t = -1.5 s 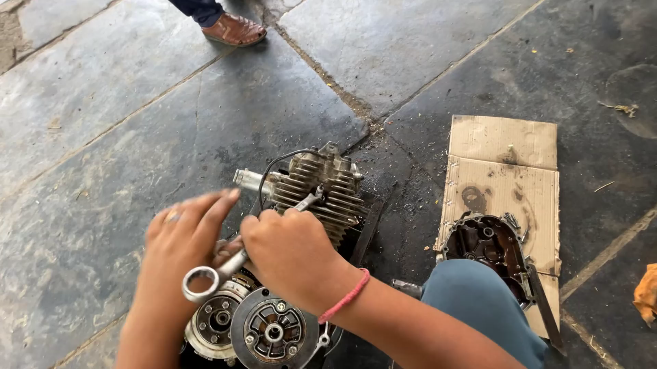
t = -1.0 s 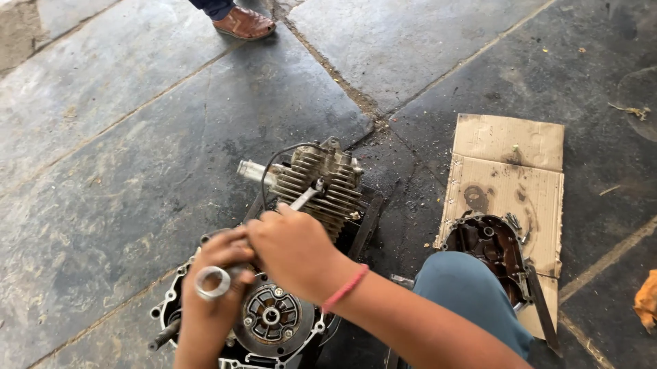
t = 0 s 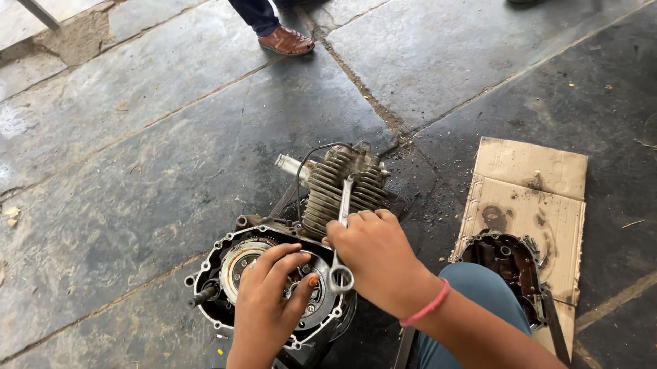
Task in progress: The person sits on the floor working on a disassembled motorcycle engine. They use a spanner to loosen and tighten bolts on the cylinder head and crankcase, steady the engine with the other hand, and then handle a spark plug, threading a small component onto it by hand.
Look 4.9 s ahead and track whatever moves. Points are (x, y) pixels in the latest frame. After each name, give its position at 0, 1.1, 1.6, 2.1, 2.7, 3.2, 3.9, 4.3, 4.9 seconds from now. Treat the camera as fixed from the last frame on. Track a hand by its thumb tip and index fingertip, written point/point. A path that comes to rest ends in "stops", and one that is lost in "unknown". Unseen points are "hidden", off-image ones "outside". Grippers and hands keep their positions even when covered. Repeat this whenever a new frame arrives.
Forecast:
long steel double-ended ring spanner: (343, 225) (391, 228) (312, 213) (406, 222) (401, 217) (344, 227) (309, 221) (295, 127) (265, 194)
white ceramic spark plug: (350, 178) (346, 176) (337, 177) (351, 173) (343, 170) (326, 185) (348, 167) hidden hidden
left hand: (316, 278)/(304, 255) (299, 306)/(279, 289) (287, 294)/(274, 282) (270, 298)/(258, 290) (277, 310)/(264, 301) (347, 340)/(330, 314) (273, 260)/(290, 252) (291, 110)/(282, 124) (229, 207)/(223, 190)
right hand: (334, 246)/(342, 240) (377, 230)/(372, 225) (285, 229)/(299, 215) (398, 239)/(394, 229) (394, 212)/(389, 206) (321, 234)/(338, 232) (329, 208)/(324, 185) (325, 148)/(329, 146) (302, 192)/(318, 187)

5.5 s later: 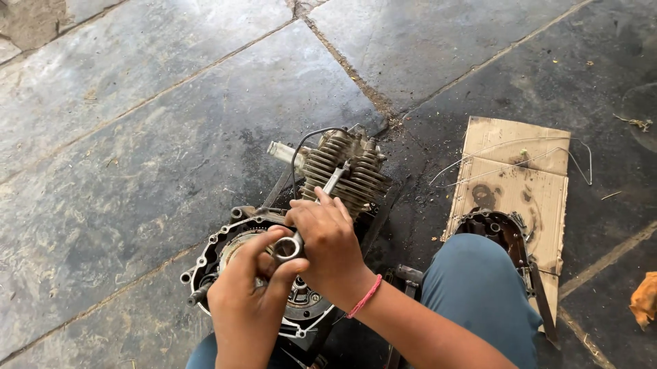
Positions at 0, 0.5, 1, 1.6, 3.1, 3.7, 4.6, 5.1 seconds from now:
long steel double-ended ring spanner: (316, 207) (378, 221) (478, 181) (345, 221) (484, 179) (471, 218) (458, 242) (458, 242)
white ceramic spark plug: (346, 165) (336, 166) (338, 170) (332, 169) (334, 160) (334, 160) (352, 154) (352, 153)
left hand: (306, 260)/(277, 233) (265, 267)/(254, 255) (292, 269)/(273, 260) (291, 270)/(274, 258) (299, 266)/(280, 258) (297, 262)/(279, 256) (299, 271)/(279, 260) (300, 268)/(282, 259)
right hand: (285, 235)/(292, 220) (373, 264)/(383, 260) (533, 172)/(506, 167) (327, 244)/(323, 230) (466, 198)/(470, 198) (470, 245)/(468, 243) (352, 148)/(366, 142) (350, 146)/(365, 149)

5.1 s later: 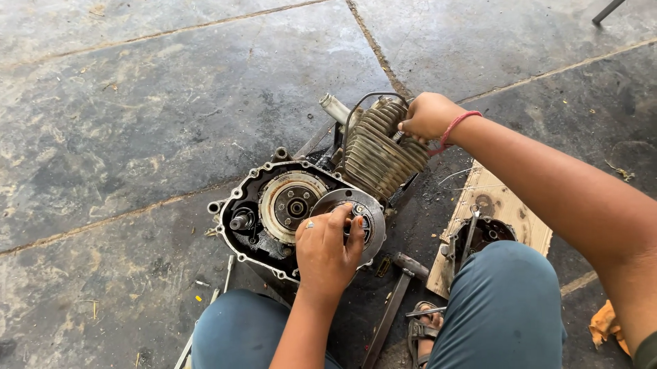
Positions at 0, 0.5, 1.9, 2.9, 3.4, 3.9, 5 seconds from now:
long steel double-ended ring spanner: (468, 243) (468, 243) (468, 243) (468, 243) (468, 243) (453, 249) (367, 178)
left hand: (361, 218)/(349, 204) (360, 217)/(349, 203) (363, 211)/(357, 204) (366, 215)/(359, 207) (355, 229)/(349, 221) (295, 258)/(286, 260) (352, 226)/(343, 207)
right hand: (400, 128)/(410, 134) (401, 131)/(411, 136) (397, 133)/(409, 138) (417, 138)/(407, 132) (410, 144)/(404, 139) (453, 251)/(455, 253) (392, 150)/(383, 152)

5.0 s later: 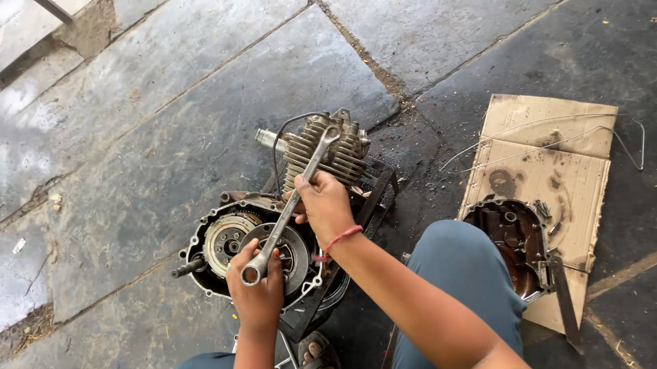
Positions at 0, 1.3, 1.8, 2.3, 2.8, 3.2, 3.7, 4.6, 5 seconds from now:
long steel double-ended ring spanner: (293, 203) (350, 201) (299, 206) (360, 191) (360, 206) (289, 204) (291, 192) (365, 192) (337, 193)
white ceramic spark plug: (323, 152) (323, 152) (321, 150) (309, 152) (310, 152) (308, 152) (306, 152) (294, 160) (271, 164)
right hand: (298, 176)/(293, 179) (343, 168)/(326, 175) (301, 181)/(298, 175) (353, 183)/(337, 186) (361, 197)/(353, 209) (286, 200)/(279, 207) (288, 189)/(277, 196) (389, 208)/(384, 213) (339, 226)/(335, 221)

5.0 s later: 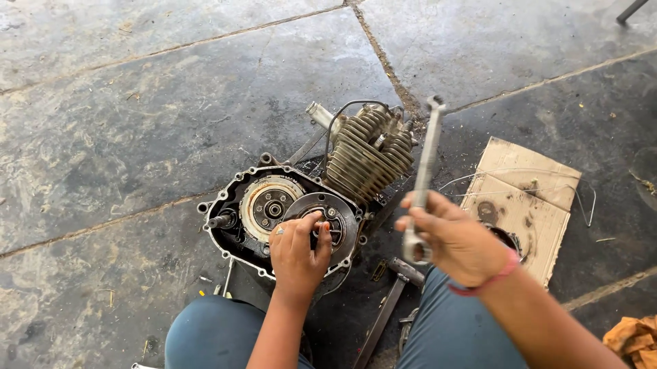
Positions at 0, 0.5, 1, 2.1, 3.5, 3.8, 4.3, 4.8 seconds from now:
long steel double-ended ring spanner: (424, 179) (341, 174) (345, 171) (456, 169) (433, 193) (435, 198) (398, 185) (381, 187)
right hand: (418, 211)/(409, 206) (322, 186)/(317, 189) (328, 180)/(322, 184) (450, 237)/(440, 232) (472, 213)/(453, 217) (449, 242)/(442, 239) (392, 222)/(391, 221) (373, 214)/(371, 218)

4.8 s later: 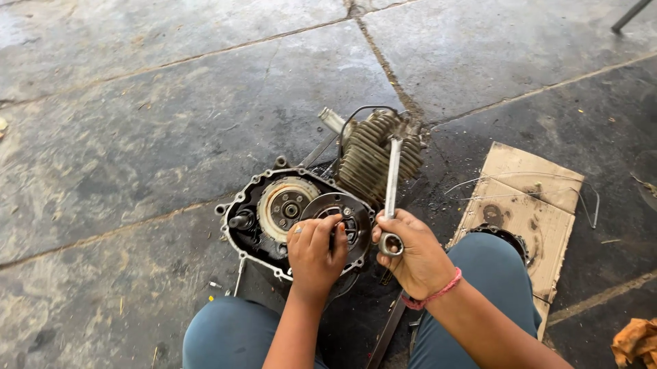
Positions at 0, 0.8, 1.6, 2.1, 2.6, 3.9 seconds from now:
long steel double-ended ring spanner: (392, 189) (440, 195) (448, 242) (430, 245) (439, 232) (439, 232)
right hand: (385, 215)/(382, 219) (478, 225)/(467, 229) (466, 267)/(469, 265) (449, 270)/(447, 268) (392, 138)/(407, 135) (399, 140)/(410, 141)

